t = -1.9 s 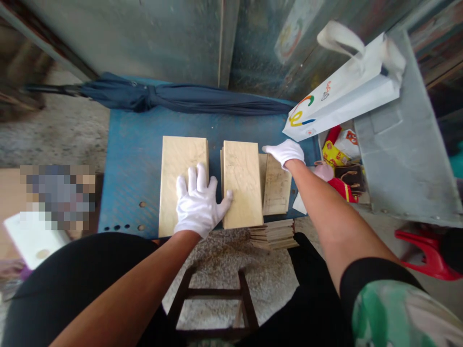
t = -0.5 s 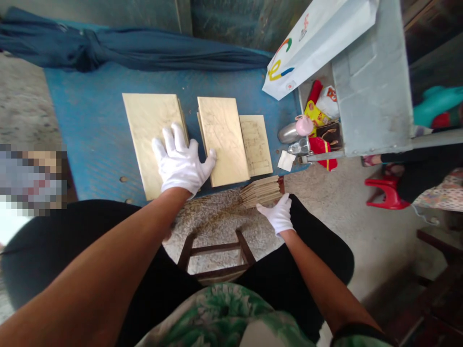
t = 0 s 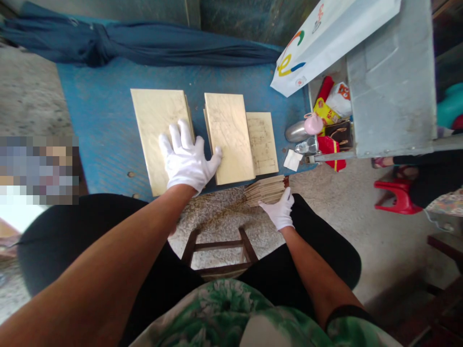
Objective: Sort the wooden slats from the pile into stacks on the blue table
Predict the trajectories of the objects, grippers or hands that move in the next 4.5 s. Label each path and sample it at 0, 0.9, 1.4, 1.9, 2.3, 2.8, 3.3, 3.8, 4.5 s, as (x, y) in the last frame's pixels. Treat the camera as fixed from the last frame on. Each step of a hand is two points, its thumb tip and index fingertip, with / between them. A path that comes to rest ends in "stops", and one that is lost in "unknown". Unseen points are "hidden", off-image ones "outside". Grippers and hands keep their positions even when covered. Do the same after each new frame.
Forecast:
thin pale wooden slat: (263, 200) (289, 198) (311, 156) (279, 147) (264, 142) (260, 147) (260, 143) stops
left hand: (218, 151)/(206, 142) (216, 150)/(201, 141) (216, 150)/(201, 142) (217, 150)/(202, 142) (215, 151)/(198, 140) (214, 151)/(197, 140) (215, 151)/(200, 142) stops
right hand: (260, 203)/(288, 188) (297, 190)/(333, 175) (323, 142)/(356, 126) (279, 118)/(300, 109) (246, 107)/(267, 105) (241, 115)/(259, 112) (262, 121)/(273, 117) (248, 165)/(276, 148) (253, 162)/(280, 149)

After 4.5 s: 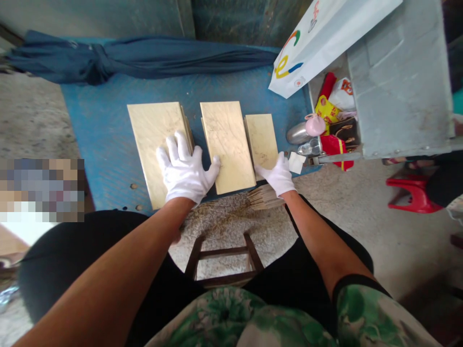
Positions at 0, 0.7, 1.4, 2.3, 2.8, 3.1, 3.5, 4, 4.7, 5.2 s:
thin pale wooden slat: hidden hidden (268, 204) (314, 172) (275, 147) (265, 148) (262, 149) (260, 143) (262, 142) (263, 145)
right hand: (255, 167)/(283, 152) (259, 205)/(294, 192) (264, 204)/(295, 190) (317, 150)/(351, 133) (265, 119)/(287, 112) (250, 118)/(272, 111) (242, 121)/(263, 115) (250, 145)/(278, 132) (253, 169)/(278, 148) (263, 169)/(289, 154)

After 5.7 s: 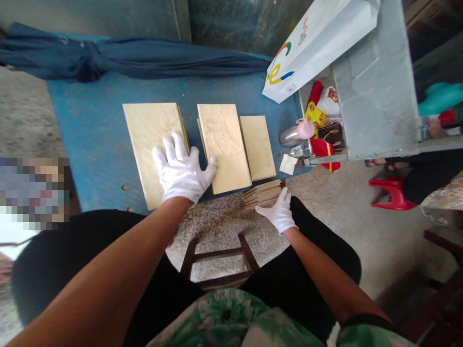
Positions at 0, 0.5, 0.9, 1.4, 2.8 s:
thin pale wooden slat: hidden hidden (261, 204) (262, 205) (243, 214)
right hand: (256, 207)/(286, 189) (254, 206)/(285, 188) (256, 206)/(285, 189) (255, 206)/(286, 196) (251, 216)/(248, 211)

